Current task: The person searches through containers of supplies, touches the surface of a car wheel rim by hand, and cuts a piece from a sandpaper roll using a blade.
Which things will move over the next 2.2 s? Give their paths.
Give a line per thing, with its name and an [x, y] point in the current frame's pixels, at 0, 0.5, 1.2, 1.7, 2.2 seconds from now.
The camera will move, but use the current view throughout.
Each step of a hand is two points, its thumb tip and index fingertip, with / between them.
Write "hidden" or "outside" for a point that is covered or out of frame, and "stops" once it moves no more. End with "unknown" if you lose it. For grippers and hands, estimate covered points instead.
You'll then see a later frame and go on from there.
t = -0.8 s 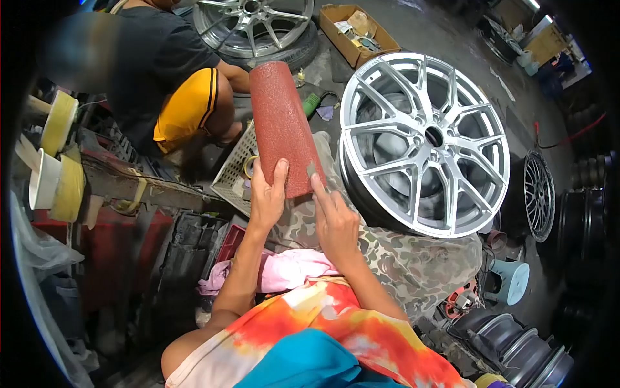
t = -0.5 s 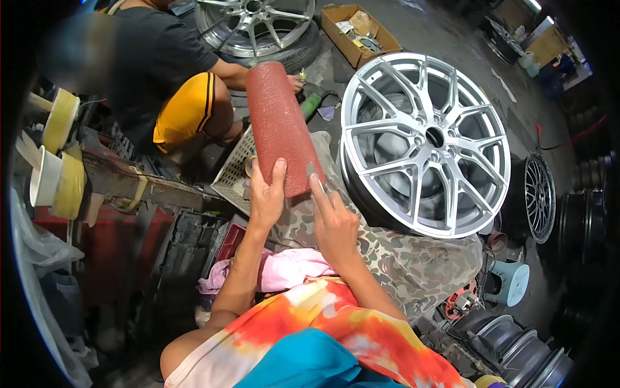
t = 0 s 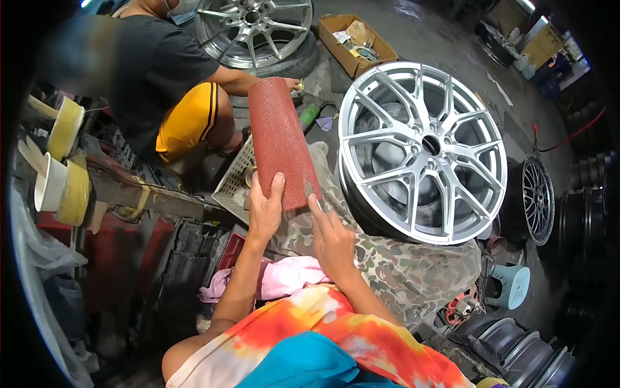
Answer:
red sandpaper roll: [281, 144] [278, 144] [282, 143] [284, 142] [273, 87]
small metal blade: [309, 190] [309, 173] [309, 187] [309, 175] [339, 204]
left hand: [279, 171]/[277, 164] [279, 170]/[279, 163] [278, 170]/[278, 162] [279, 168]/[280, 158] [255, 99]/[279, 99]
right hand: [315, 215]/[311, 192] [316, 205]/[314, 179] [316, 211]/[312, 186] [318, 208]/[314, 184] [338, 226]/[344, 200]

